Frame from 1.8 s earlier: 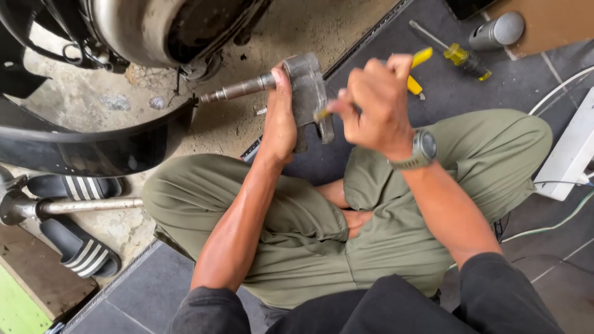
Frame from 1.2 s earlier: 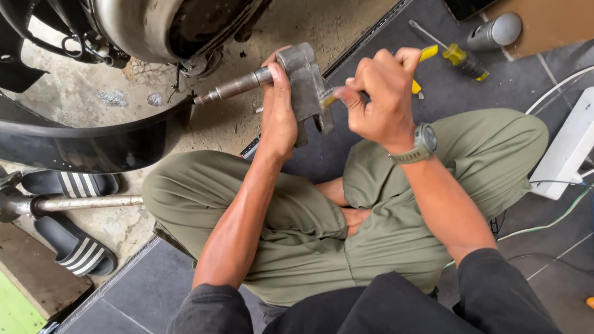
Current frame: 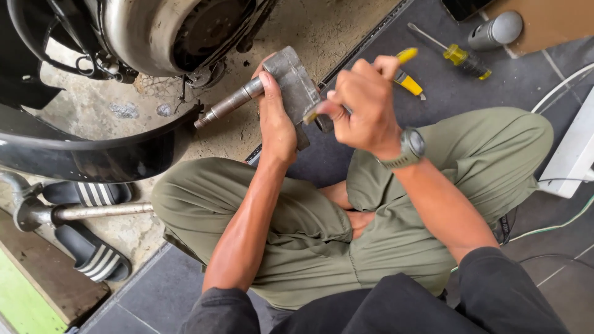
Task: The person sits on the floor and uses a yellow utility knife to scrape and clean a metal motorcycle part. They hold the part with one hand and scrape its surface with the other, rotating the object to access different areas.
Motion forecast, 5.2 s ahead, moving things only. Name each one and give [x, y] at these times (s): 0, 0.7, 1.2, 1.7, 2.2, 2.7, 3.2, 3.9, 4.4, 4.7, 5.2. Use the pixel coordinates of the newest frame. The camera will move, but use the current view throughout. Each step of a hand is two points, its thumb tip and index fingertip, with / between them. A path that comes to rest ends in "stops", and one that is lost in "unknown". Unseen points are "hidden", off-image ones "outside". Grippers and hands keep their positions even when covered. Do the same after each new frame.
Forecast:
small yellow-handled wire brush: [316, 114] [337, 89] [323, 99] [318, 110] [328, 106] [331, 94] [323, 109] [332, 98] [342, 83] [343, 80] [325, 104]
left hand: [263, 76]/[281, 58] [270, 78]/[281, 62] [272, 76]/[284, 61] [270, 75]/[285, 61] [269, 75]/[283, 60] [272, 77]/[280, 62] [277, 74]/[281, 76] [272, 76]/[280, 62] [268, 79]/[278, 62] [266, 77]/[283, 64] [274, 78]/[283, 60]
right hand: [321, 108]/[343, 107] [342, 80]/[366, 88] [326, 91]/[349, 94] [323, 106]/[343, 104] [334, 97]/[354, 98] [336, 86]/[362, 92] [328, 94]/[353, 102] [334, 85]/[360, 94] [345, 71]/[370, 86] [348, 70]/[374, 83] [327, 93]/[350, 99]

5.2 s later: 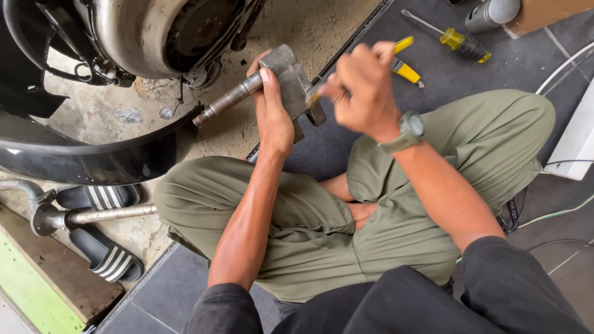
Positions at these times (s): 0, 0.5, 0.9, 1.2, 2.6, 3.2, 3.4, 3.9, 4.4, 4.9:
grey metal forked motorcycle part with shaft: [288, 82] [285, 80] [293, 82] [295, 82] [302, 82] [305, 77] [305, 75] [304, 81] [304, 84] [310, 87]
small yellow-handled wire brush: [316, 96] [314, 106] [324, 78] [327, 73] [332, 70] [317, 82] [311, 90] [338, 66] [344, 60] [365, 55]
left hand: [264, 73]/[273, 55] [261, 71]/[272, 54] [270, 74]/[280, 53] [268, 74]/[283, 56] [274, 87]/[292, 54] [280, 89]/[295, 55] [285, 86]/[301, 57] [266, 83]/[295, 55] [274, 96]/[297, 59] [300, 97]/[301, 67]
right hand: [317, 85]/[342, 90] [319, 97]/[338, 96] [325, 61]/[350, 77] [328, 62]/[353, 70] [339, 61]/[358, 72] [324, 72]/[342, 82] [319, 82]/[335, 86] [345, 55]/[364, 69] [354, 53]/[373, 64] [375, 46]/[387, 58]

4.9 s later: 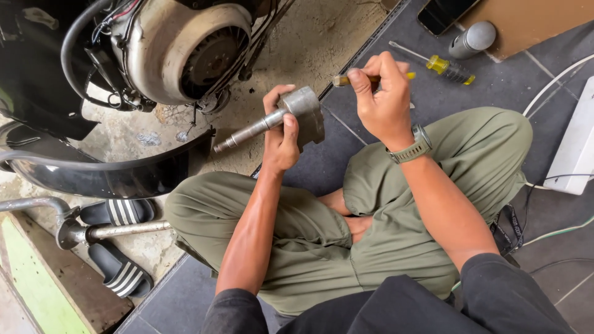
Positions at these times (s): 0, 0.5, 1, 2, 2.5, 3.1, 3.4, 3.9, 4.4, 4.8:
grey metal forked motorcycle part with shaft: [299, 108] [300, 99] [289, 119] [292, 133] [294, 132] [292, 126] [294, 131] [285, 133] [285, 135] [292, 127]
small yellow-handled wire brush: [346, 80] [332, 87] [334, 107] [309, 136] [312, 136] [310, 133] [314, 130] [323, 117] [324, 114] [336, 98]
left hand: [289, 116]/[291, 91] [302, 103]/[299, 88] [259, 95]/[298, 114] [279, 105]/[304, 130] [277, 105]/[306, 127] [278, 104]/[303, 126] [280, 104]/[306, 128] [270, 105]/[302, 130] [261, 115]/[295, 127] [258, 104]/[286, 101]
right hand: [354, 71]/[366, 82] [325, 92]/[324, 82] [318, 127]/[323, 103] [311, 123]/[322, 134] [306, 129]/[325, 132] [311, 128]/[328, 132] [316, 117]/[330, 127] [323, 105]/[341, 117] [307, 156]/[307, 98] [312, 136]/[314, 93]

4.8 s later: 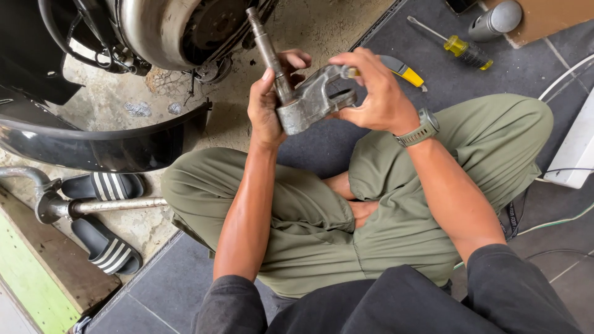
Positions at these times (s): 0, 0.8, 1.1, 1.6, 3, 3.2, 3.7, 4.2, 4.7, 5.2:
grey metal forked motorcycle part with shaft: [304, 102] [298, 97] [301, 94] [305, 96] [304, 91] [306, 91] [308, 95] [317, 87] [307, 79] [302, 79]
small yellow-handled wire brush: [353, 72] [316, 113] [309, 117] [320, 99] [311, 106] [349, 57] [360, 65] [374, 57] [321, 81] [315, 83]
left hand: [271, 72]/[301, 71] [257, 58]/[281, 75] [261, 59]/[287, 75] [268, 61]/[292, 78] [269, 65]/[292, 78] [259, 62]/[284, 79] [251, 64]/[279, 84] [297, 68]/[293, 60] [286, 67]/[277, 58] [281, 72]/[270, 62]
right hand: [323, 113]/[330, 65] [318, 106]/[334, 108] [309, 105]/[327, 112] [324, 84]/[342, 95] [316, 89]/[330, 104] [357, 53]/[366, 62] [337, 69]/[351, 64] [374, 63]/[372, 50] [330, 89]/[336, 96] [323, 92]/[330, 104]

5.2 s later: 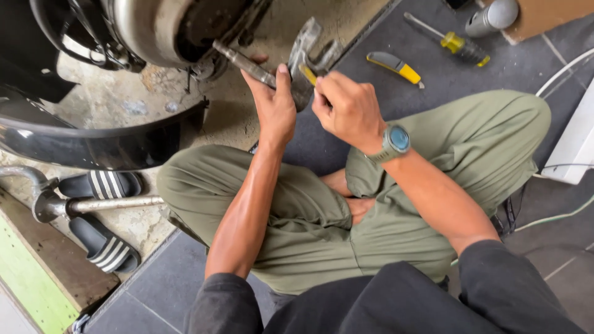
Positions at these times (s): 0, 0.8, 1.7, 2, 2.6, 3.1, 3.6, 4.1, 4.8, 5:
small yellow-handled wire brush: [312, 78] [307, 79] [312, 77] [312, 75] [306, 93] [311, 82] [356, 48] [361, 49] [319, 72] [320, 69]
left hand: [278, 67]/[266, 57] [274, 61]/[261, 50] [282, 71]/[246, 60] [281, 68]/[238, 60] [276, 72]/[262, 57] [277, 69]/[264, 57] [277, 64]/[264, 49] [273, 62]/[266, 51] [285, 65]/[274, 56] [286, 68]/[278, 64]
right hand: [321, 87]/[328, 99] [313, 88]/[324, 103] [316, 85]/[325, 97] [319, 82]/[324, 91] [315, 92]/[328, 109] [318, 88]/[327, 103] [356, 58]/[362, 57] [361, 55]/[368, 52] [321, 76]/[329, 89] [322, 74]/[330, 87]

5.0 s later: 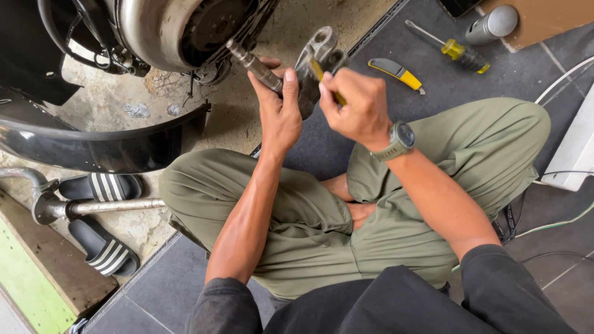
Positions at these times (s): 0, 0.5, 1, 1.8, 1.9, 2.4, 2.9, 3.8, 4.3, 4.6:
grey metal forked motorcycle part with shaft: [305, 77] [304, 72] [312, 82] [327, 81] [328, 83] [329, 83] [301, 73] [299, 81] [295, 83] [292, 84]
small yellow-handled wire brush: [322, 76] [314, 92] [358, 49] [369, 45] [364, 47] [373, 44] [369, 57] [322, 89] [317, 93] [317, 90]
left hand: [289, 75]/[281, 71] [282, 71]/[275, 56] [286, 72]/[278, 62] [322, 103]/[308, 88] [320, 105]/[310, 91] [336, 101]/[311, 64] [300, 83]/[291, 45] [284, 76]/[281, 37] [278, 77]/[276, 35] [269, 74]/[279, 38]
right hand: [324, 81]/[332, 94] [318, 94]/[325, 111] [357, 61]/[364, 62] [379, 71]/[377, 35] [364, 74]/[369, 34] [380, 56]/[377, 38] [368, 68]/[372, 54] [325, 96]/[330, 100] [322, 97]/[329, 105] [320, 95]/[328, 105]

